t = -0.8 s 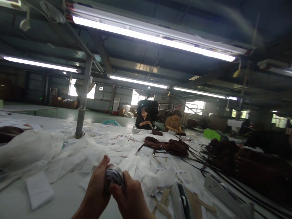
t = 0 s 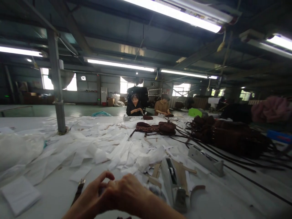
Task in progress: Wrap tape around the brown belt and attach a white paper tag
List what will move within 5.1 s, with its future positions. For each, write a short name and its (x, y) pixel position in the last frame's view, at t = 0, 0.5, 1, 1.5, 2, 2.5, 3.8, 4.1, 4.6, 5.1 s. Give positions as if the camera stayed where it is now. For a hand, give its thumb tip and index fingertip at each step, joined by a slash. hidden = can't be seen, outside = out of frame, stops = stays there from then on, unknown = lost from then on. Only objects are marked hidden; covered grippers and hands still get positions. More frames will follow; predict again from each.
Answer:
coiled belt in grey wrapping: (96, 172) (88, 159) (76, 166) (88, 173) (80, 193) (70, 189) (88, 193) (99, 186) (94, 169) (104, 194)
left hand: (111, 177)/(109, 176) (82, 141)/(87, 143) unknown
right hand: (102, 202)/(108, 189) (86, 163)/(98, 157) (89, 186)/(98, 174) (85, 178)/(91, 175) (84, 207)/(104, 176) (84, 206)/(101, 184) (85, 218)/(105, 186) (96, 194)/(105, 185) (94, 171)/(105, 172) (99, 203)/(109, 189)

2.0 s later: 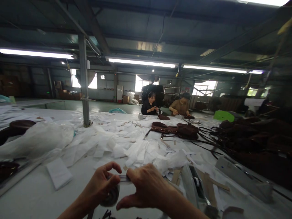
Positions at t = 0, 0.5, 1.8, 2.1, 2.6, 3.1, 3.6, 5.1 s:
coiled belt in grey wrapping: (110, 193) (100, 186) (117, 195) (126, 189) (123, 171) (130, 198) (131, 193) (137, 200)
left hand: (120, 174)/(119, 172) (98, 162)/(100, 168) (124, 169)/(118, 171) (127, 171)/(125, 174) (120, 149)/(119, 156) (138, 177)/(135, 180) (130, 168)/(124, 173) (134, 178)/(128, 178)
right hand: (115, 210)/(130, 179) (113, 208)/(126, 186) outside/(130, 189) (123, 197)/(130, 188) (123, 173)/(132, 176) (126, 207)/(133, 194) (133, 193)/(136, 187) (148, 192)/(144, 200)

